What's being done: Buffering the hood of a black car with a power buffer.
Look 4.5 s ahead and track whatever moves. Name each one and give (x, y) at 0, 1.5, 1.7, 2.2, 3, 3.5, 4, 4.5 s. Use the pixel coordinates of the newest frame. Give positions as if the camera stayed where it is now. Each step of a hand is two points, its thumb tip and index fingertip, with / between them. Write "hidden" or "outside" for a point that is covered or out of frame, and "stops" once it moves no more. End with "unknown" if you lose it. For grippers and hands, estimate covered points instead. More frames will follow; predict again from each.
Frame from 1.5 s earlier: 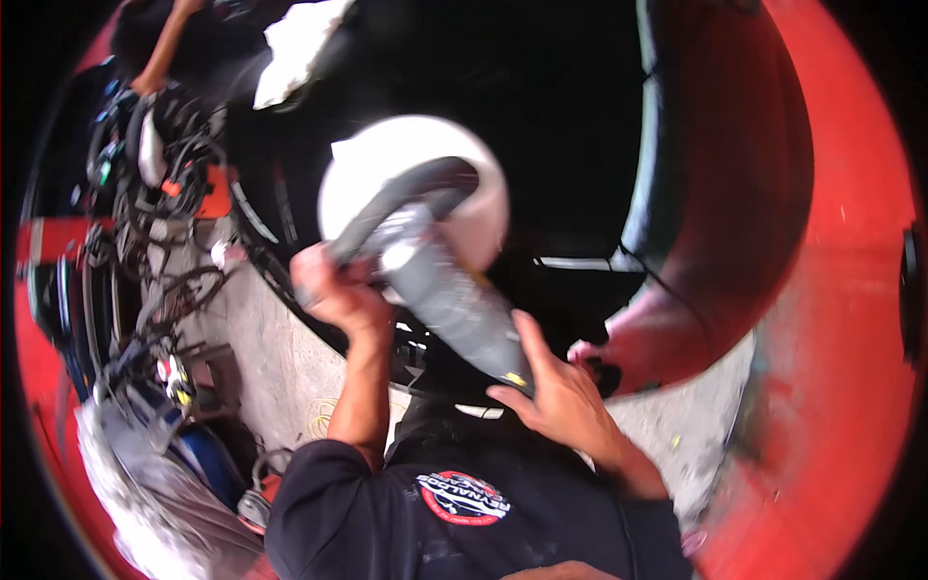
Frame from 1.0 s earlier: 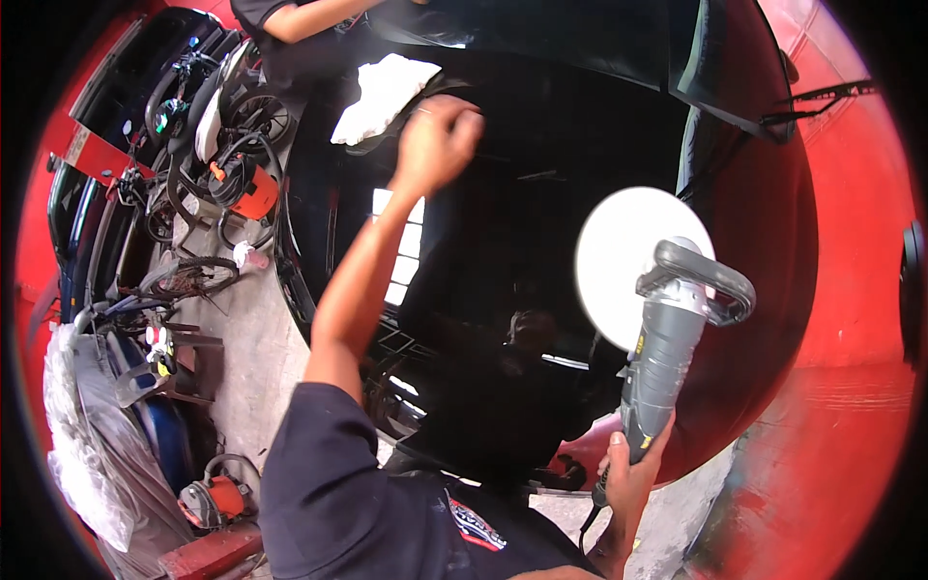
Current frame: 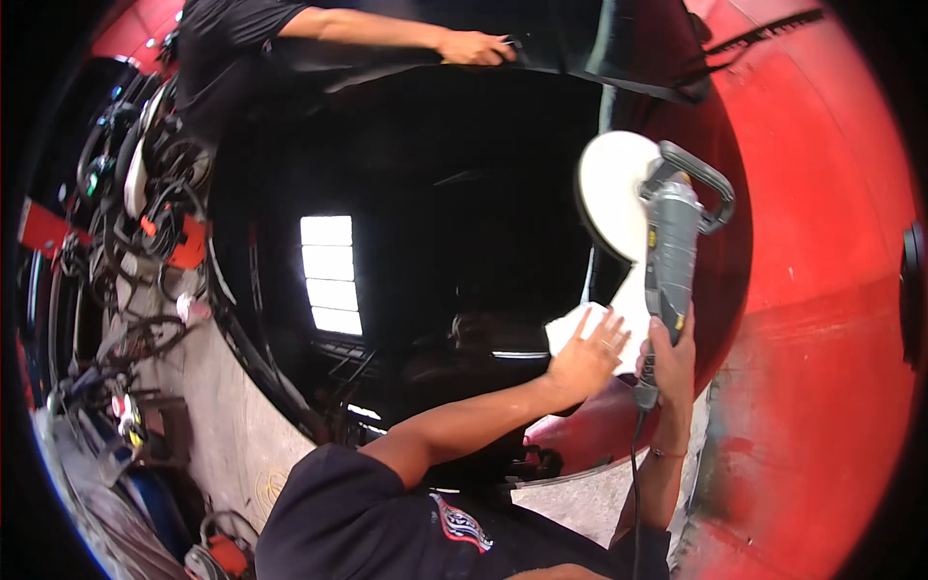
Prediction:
gray power buffer with white pad: (667, 225) (577, 138) (516, 115) (304, 110) (357, 333) (285, 319) (354, 292) (582, 416)
white cloth: (609, 328) (476, 338) (476, 338) (476, 338) (476, 338) (523, 360) (568, 295) hidden
left hand: (615, 365)/(625, 333) (581, 44)/(567, 60) (521, 21)/(492, 35) (268, 47)/(271, 57) (316, 302)/(305, 304) (213, 289)/(226, 308) (278, 225)/(282, 249) (595, 469)/(574, 451)
right hand: (660, 323)/(686, 297) (585, 231)/(614, 202) (526, 201)/(558, 176) (303, 169)/(342, 136) (400, 464)/(444, 414) (536, 411)/(573, 386) (538, 339)/(589, 317) (479, 536)/(503, 500)

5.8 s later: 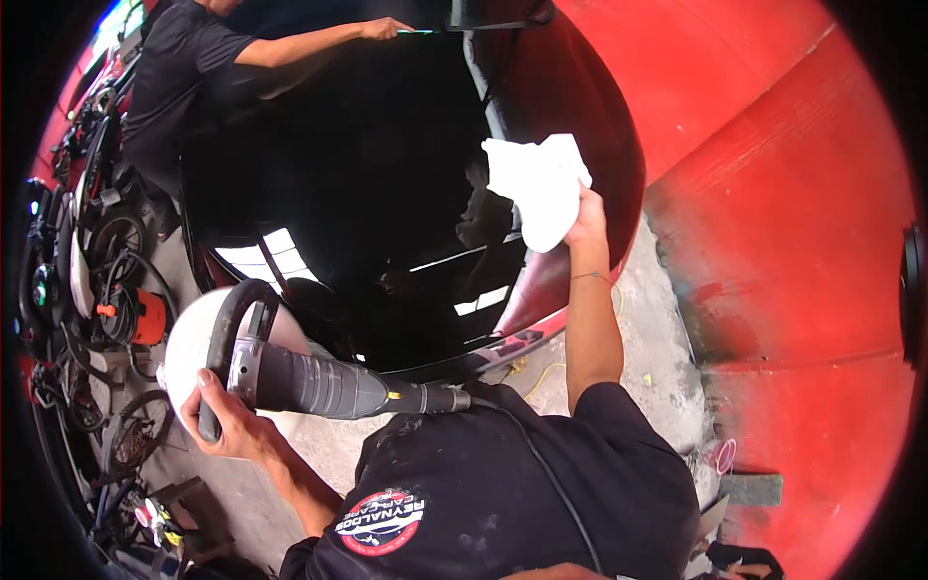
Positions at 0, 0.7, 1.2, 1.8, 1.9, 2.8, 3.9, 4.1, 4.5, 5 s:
gray power buffer with white pad: (278, 374) (290, 366) (284, 358) (286, 364) (284, 365) (299, 340) (557, 183) (510, 241) (454, 293) (551, 281)
white cloth: (539, 183) (601, 336) (513, 236) (513, 181) (531, 198) (711, 443) stops
left hand: (200, 371)/(207, 384) (199, 340)/(204, 352) (209, 334)/(215, 345) (220, 353)/(223, 363) (220, 351)/(225, 362) (264, 310)/(266, 318) (571, 159)/(564, 150) (489, 213)/(484, 205) (414, 277)/(429, 272) (561, 260)/(559, 266)
right hand: (575, 181)/(554, 173) (631, 327)/(609, 295) (505, 229)/(514, 226) (577, 147)/(562, 126) (624, 143)/(606, 122) (609, 417)/(606, 373) (585, 279)/(584, 255) (539, 347)/(539, 316) (474, 385)/(488, 365) (535, 368)/(551, 351)

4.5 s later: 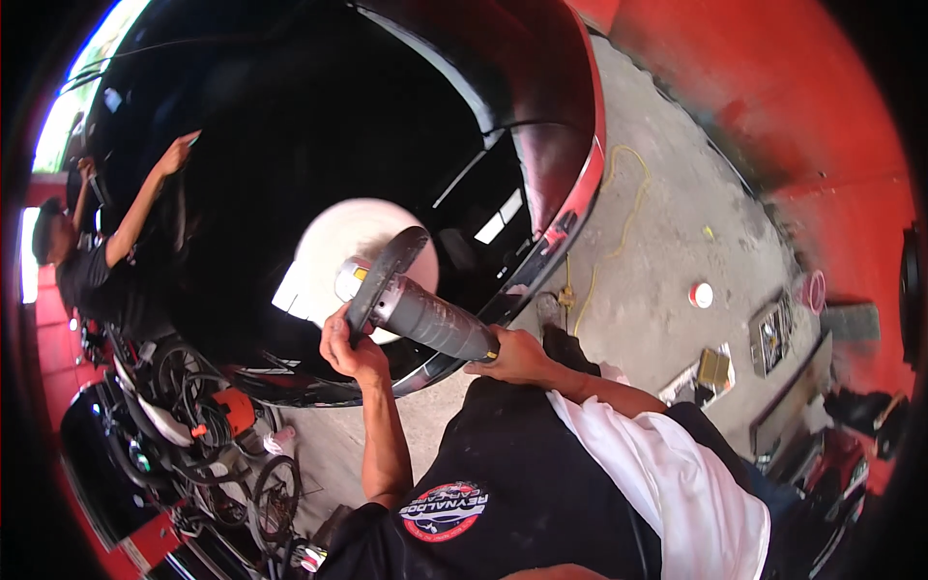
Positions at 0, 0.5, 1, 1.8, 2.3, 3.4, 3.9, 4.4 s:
gray power buffer with white pad: (394, 297) (502, 217) (552, 155) (409, 254) (568, 86) (241, 323) (398, 100) (380, 240)
left hand: (334, 320)/(351, 300) (481, 202)/(487, 207) (557, 113)/(545, 122) (325, 283)/(339, 282) (573, 24)/(552, 28) (220, 358)/(199, 360) (341, 49)/(355, 57) (355, 272)/(352, 270)
right hand: (466, 372)/(484, 333) (534, 317)/(553, 282) (601, 255)/(590, 241) (500, 337)/(494, 274) (592, 157)/(610, 140) (294, 337)/(280, 291) (475, 145)/(484, 103) (522, 231)/(478, 181)

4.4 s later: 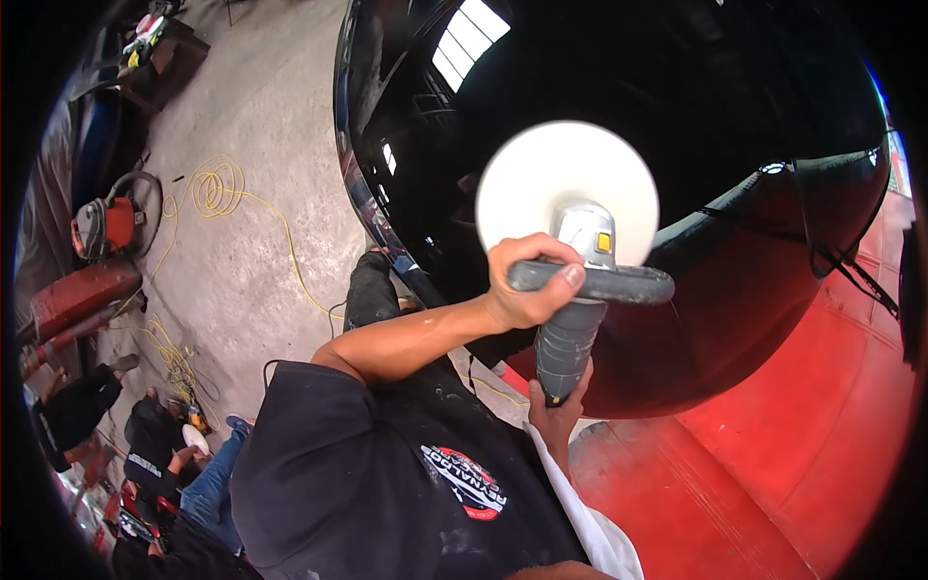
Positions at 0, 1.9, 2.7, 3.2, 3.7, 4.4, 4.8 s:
gray power buffer with white pad: (577, 261) (526, 163) (572, 387) (563, 381) (442, 253) (571, 365) (609, 409)
left hand: (574, 269)/(575, 261) (452, 69)/(469, 96) (575, 425)/(574, 419) (554, 432)/(557, 422) (324, 208)/(350, 230) (568, 387)/(563, 381) (636, 458)/(632, 451)
right hand: (534, 384)/(590, 357) (475, 317)/(548, 277) (480, 432)/(524, 429) (475, 435)/(519, 432) (432, 363)/(485, 321) (489, 431)/(538, 419) (515, 445)/(537, 438)

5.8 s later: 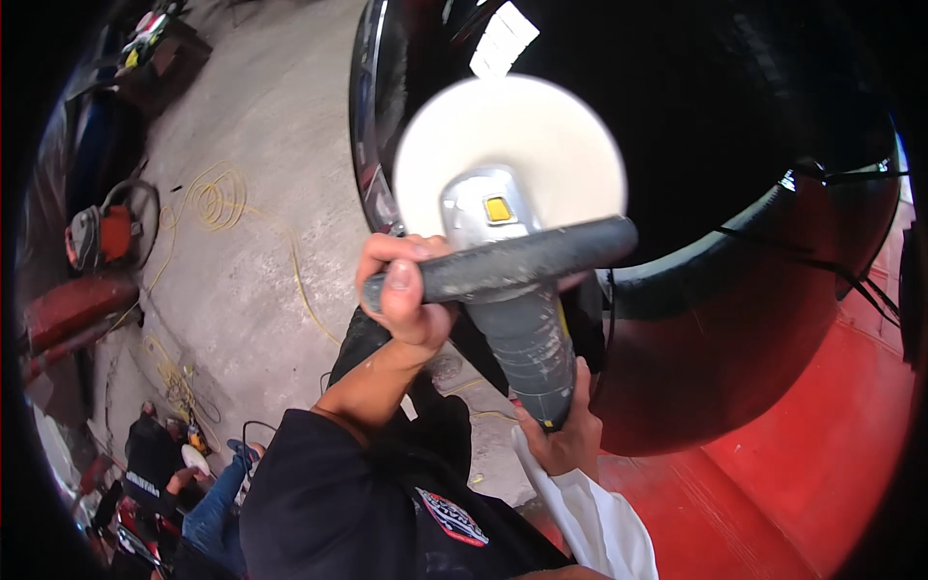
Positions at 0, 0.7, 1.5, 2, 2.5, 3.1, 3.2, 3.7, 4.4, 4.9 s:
gray power buffer with white pad: (505, 254) outside (680, 269) (711, 365) (701, 431) (606, 433) (601, 417) (596, 329) (662, 403) (688, 403)
left hand: (390, 269)/(412, 255) outside (751, 163)/(707, 193) (787, 325)/(764, 330) (751, 422)/(745, 415) (628, 476)/(632, 466) (633, 454)/(637, 441) (652, 299)/(636, 282) (712, 425)/(699, 408) (729, 437)/(728, 432)
right hand: (522, 412)/(585, 359) (514, 151)/(612, 114) (558, 405)/(616, 363) (600, 432)/(635, 412) (614, 448)/(623, 449) (485, 411)/(510, 434) (468, 400)/(502, 422) (444, 394)/(525, 391) (536, 455)/(577, 444) (578, 465)/(607, 461)

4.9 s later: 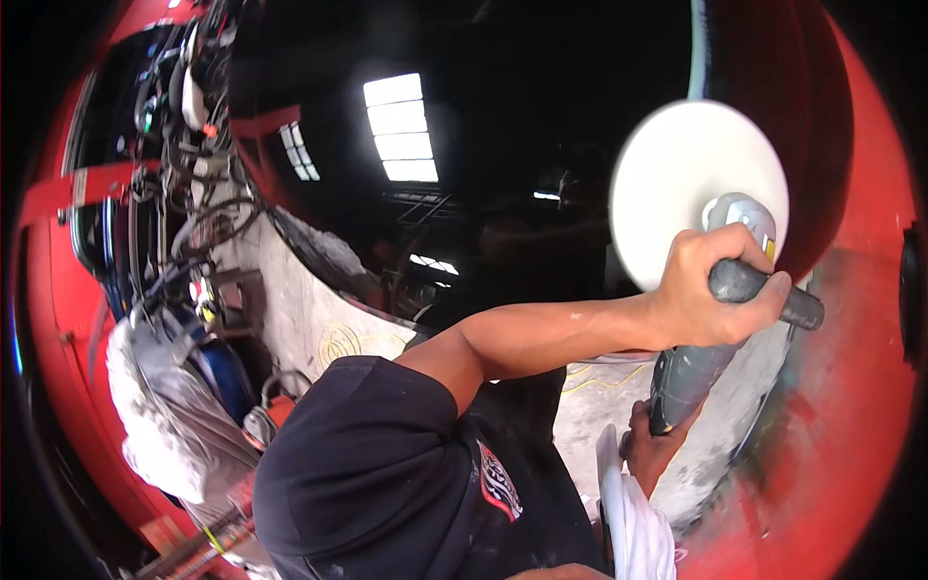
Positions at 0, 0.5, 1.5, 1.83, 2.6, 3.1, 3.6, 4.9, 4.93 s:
gray power buffer with white pad: (713, 261) (496, 188) (209, 161) (214, 125) (243, 244) (259, 296) (205, 241) (237, 268) (240, 272)
left hand: (773, 282)/(760, 276) (422, 168)/(431, 177) (160, 153)/(177, 154) (162, 105)/(181, 108) (190, 203)/(206, 209) (218, 282)/(226, 286) (184, 211)/(189, 215) (214, 279)/(217, 270) (218, 289)/(220, 280)
right hand: (639, 410)/(695, 386) (555, 377)/(616, 309) (300, 271)/(301, 159) (278, 221)/(316, 122) (291, 355)/(334, 318) (285, 366)/(313, 357) (218, 299)/(241, 295) (222, 270)/(249, 289) (225, 273)/(252, 293)

